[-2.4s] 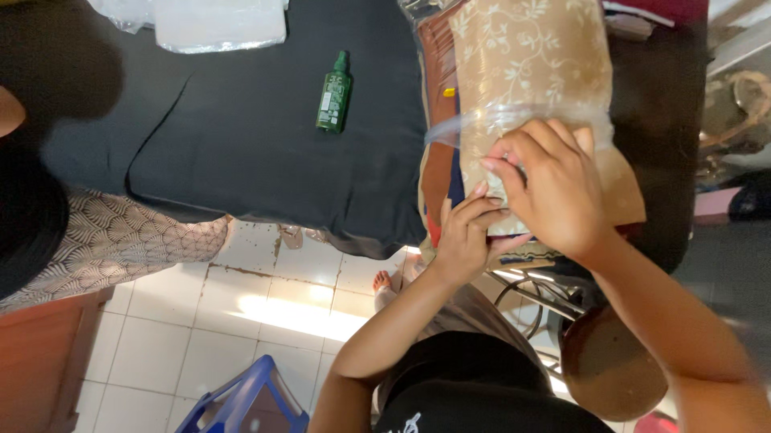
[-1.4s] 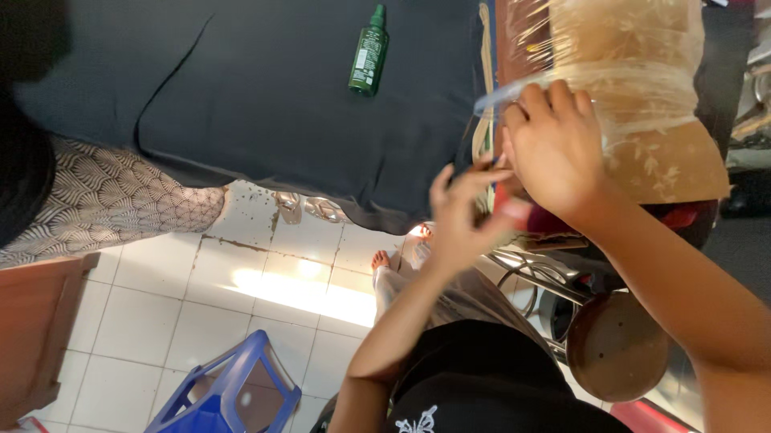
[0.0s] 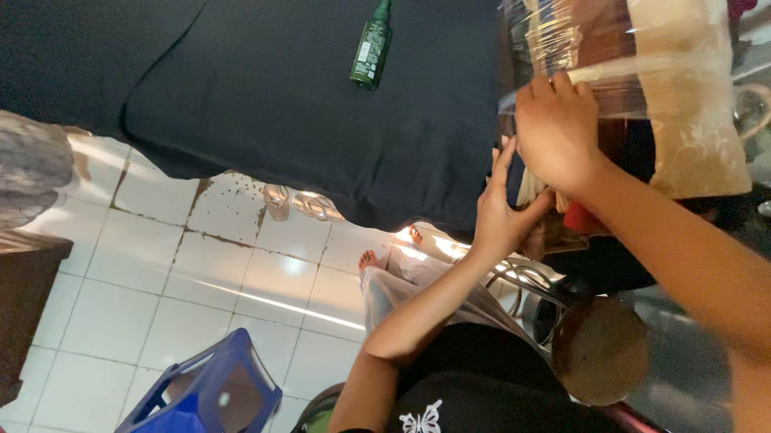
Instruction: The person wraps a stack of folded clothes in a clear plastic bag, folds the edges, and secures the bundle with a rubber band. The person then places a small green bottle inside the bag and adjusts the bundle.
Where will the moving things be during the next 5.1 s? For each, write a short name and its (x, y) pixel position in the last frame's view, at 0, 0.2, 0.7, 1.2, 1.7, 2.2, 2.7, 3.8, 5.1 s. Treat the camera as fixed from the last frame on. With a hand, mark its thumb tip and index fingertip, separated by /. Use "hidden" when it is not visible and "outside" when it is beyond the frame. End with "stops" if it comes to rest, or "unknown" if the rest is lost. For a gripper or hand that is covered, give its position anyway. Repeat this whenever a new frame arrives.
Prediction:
stack of folded clothes: (620, 102) (622, 100) (630, 112) (654, 116) (677, 122) (679, 123) (735, 129) (677, 123) (659, 96)
clear plastic bag: (608, 54) (610, 51) (622, 64) (642, 72) (693, 62) (693, 71) (756, 86) (697, 84) (679, 49)
left hand: (553, 192)/(512, 137) (538, 188)/(502, 139) (534, 178)/(508, 144) (518, 172)/(524, 139) (676, 209)/(695, 133) (595, 225)/(646, 185) (762, 191)/(750, 156) (730, 196)/(759, 160) (624, 152)/(623, 134)
right hand: (520, 123)/(527, 108) (522, 118)/(532, 110) (526, 140)/(531, 126) (536, 191)/(527, 161) (720, 161)/(744, 124) (684, 192)/(738, 137) (755, 161)/(740, 144) (690, 183)/(710, 163) (670, 156)/(636, 145)

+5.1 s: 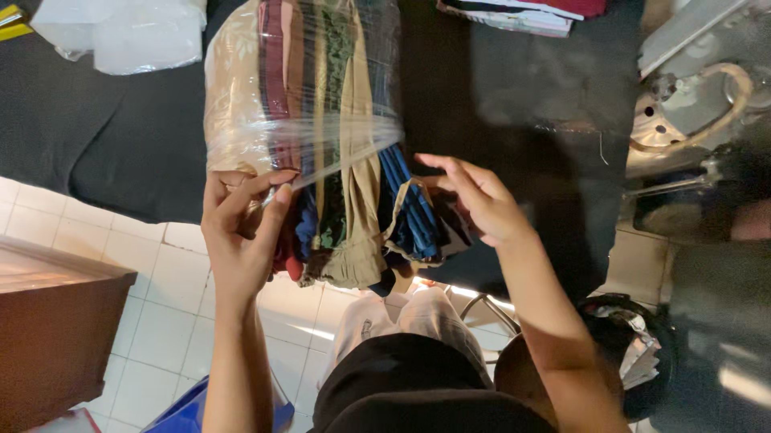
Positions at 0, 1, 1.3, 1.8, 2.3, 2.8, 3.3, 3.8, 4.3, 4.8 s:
stack of folded clothes: (316, 132) (284, 130) (290, 136) (295, 136) (294, 137) (289, 136) (295, 127) (291, 133) (298, 131) (299, 134)
clear plastic bag: (307, 90) (273, 87) (276, 89) (284, 87) (285, 91) (282, 96) (289, 99) (285, 106) (294, 102) (293, 105)
left hand: (282, 192)/(280, 176) (268, 189)/(279, 181) (291, 195)/(312, 187) (309, 174)/(309, 155) (306, 178)/(309, 154) (389, 282)/(405, 192) (398, 265)/(378, 210) (373, 251)/(356, 209) (374, 250)/(360, 214) (387, 261)/(363, 223)
right hand: (446, 167)/(420, 161) (363, 139)/(370, 124) (377, 142)/(374, 122) (390, 153)/(389, 141) (377, 153)/(374, 137) (383, 166)/(376, 151) (400, 177)/(399, 167) (391, 169)/(385, 155) (390, 193)/(390, 182) (396, 205)/(397, 200)

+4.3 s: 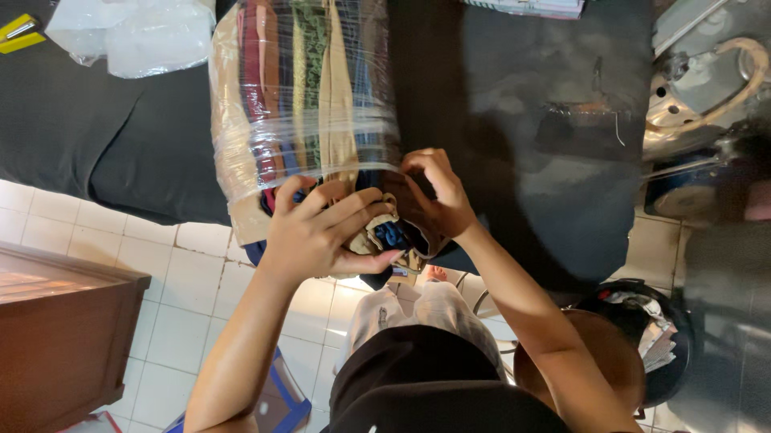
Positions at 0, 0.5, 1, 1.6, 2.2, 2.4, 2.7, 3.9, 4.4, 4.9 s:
stack of folded clothes: (311, 120) (312, 124) (330, 131) (341, 129) (372, 146) (370, 144) (367, 143) (391, 133) (400, 135) (418, 133)
clear plastic bag: (305, 90) (304, 93) (322, 95) (331, 92) (367, 109) (365, 110) (360, 114) (387, 117) (396, 125) (413, 114)
left hand: (398, 241)/(381, 204) (412, 252)/(385, 214) (389, 216)/(373, 199) (327, 208)/(324, 192) (329, 217)/(319, 203) (326, 207)/(322, 204) (328, 224)/(318, 221) (364, 274)/(309, 201) (394, 249)/(391, 238) (358, 203)/(341, 163)
right hand: (407, 180)/(407, 169) (414, 193)/(415, 187) (441, 181)/(441, 172) (455, 197)/(448, 186) (453, 194)/(457, 183) (458, 192)/(458, 190) (460, 208)/(456, 207) (434, 253)/(443, 207) (445, 225)/(428, 226) (477, 229)/(472, 209)

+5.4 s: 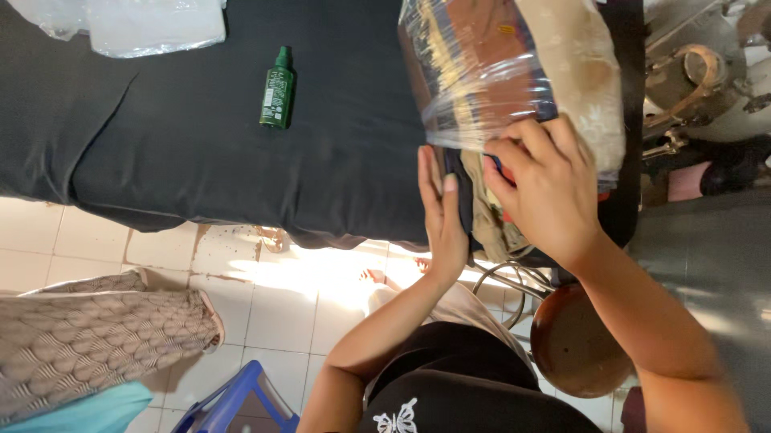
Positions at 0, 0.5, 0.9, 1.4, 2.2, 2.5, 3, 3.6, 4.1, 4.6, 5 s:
stack of folded clothes: (518, 102) (526, 108) (528, 107) (536, 117) (500, 129) (510, 134) (490, 134) (488, 136) (487, 143) (485, 105) (494, 108)
clear plastic bag: (516, 78) (516, 86) (523, 90) (530, 103) (497, 121) (507, 125) (488, 124) (488, 129) (488, 137) (485, 105) (494, 108)
left hand: (451, 182)/(423, 148) (476, 192)/(432, 168) (474, 182)/(452, 165) (473, 198)/(465, 183) (455, 248)/(439, 212) (473, 256)/(459, 190) (464, 250)/(473, 214) (435, 253)/(425, 205) (443, 259)/(397, 202) (439, 194)/(406, 156) (434, 205)/(415, 157)
right hand: (485, 160)/(489, 147) (469, 167)/(470, 152) (499, 187)/(485, 175) (489, 221)/(482, 205) (522, 215)/(489, 210) (560, 220)/(607, 125) (549, 214)/(592, 159) (571, 231)/(595, 158) (559, 243)/(589, 143) (547, 178)/(571, 142) (565, 174)/(586, 131)

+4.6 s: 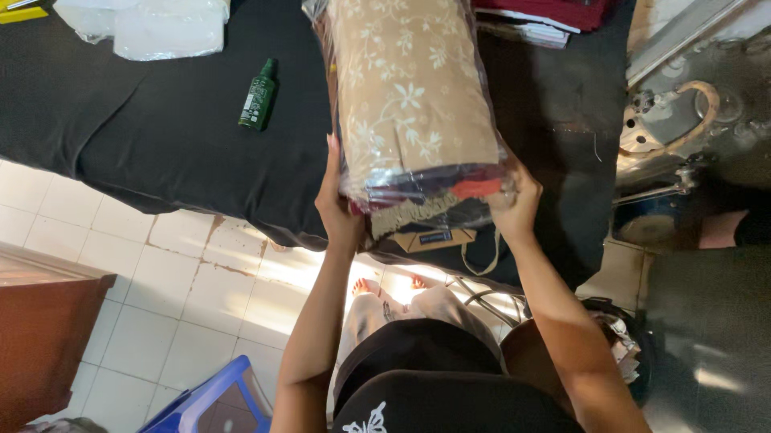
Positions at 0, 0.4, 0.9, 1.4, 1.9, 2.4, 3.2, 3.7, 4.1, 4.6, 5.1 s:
stack of folded clothes: (412, 102) (416, 103) (425, 106) (417, 112) (429, 122) (424, 119) (397, 132) (402, 157) (401, 166) (396, 184) (409, 166)
clear plastic bag: (412, 102) (417, 103) (425, 109) (418, 114) (429, 127) (424, 126) (398, 145) (401, 178) (404, 187) (397, 199) (408, 185)
left hand: (367, 179)/(331, 139) (364, 189)/(338, 141) (342, 201)/(343, 177) (339, 214)/(341, 185) (349, 208)/(333, 172) (334, 195)/(326, 176) (314, 205)/(321, 199) (300, 240)/(312, 229) (290, 281)/(285, 251) (310, 275)/(314, 251) (326, 309)/(305, 284)
right hand: (484, 177)/(502, 143) (494, 171)/(505, 130) (516, 188)/(527, 157) (515, 194)/(515, 172) (486, 218)/(497, 185) (500, 184)/(511, 170) (508, 191)/(491, 192) (486, 251)/(478, 248) (485, 303)/(476, 302) (424, 282)/(430, 271) (428, 261)/(433, 265)

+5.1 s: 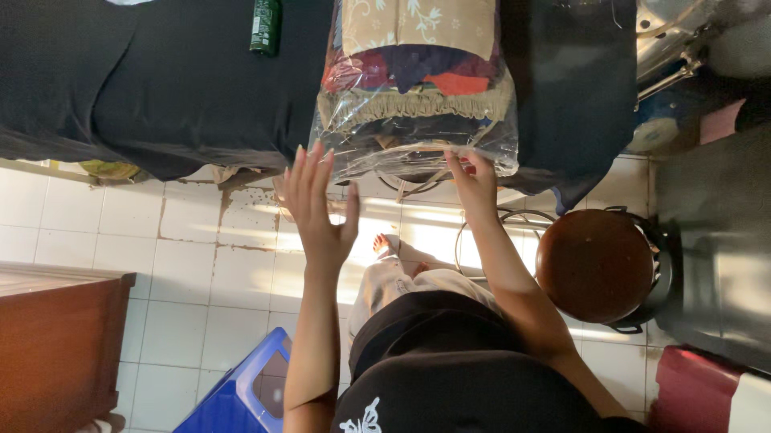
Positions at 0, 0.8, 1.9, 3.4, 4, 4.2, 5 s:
stack of folded clothes: (416, 54) (425, 42) outside outside outside outside outside
clear plastic bag: (416, 82) (426, 70) outside outside outside outside outside
left hand: (356, 186)/(332, 154) (393, 122)/(412, 88) (379, 97)/(380, 49) outside outside outside outside
right hand: (447, 157)/(452, 163) (443, 131)/(441, 127) (465, 105)/(503, 36) outside outside outside outside

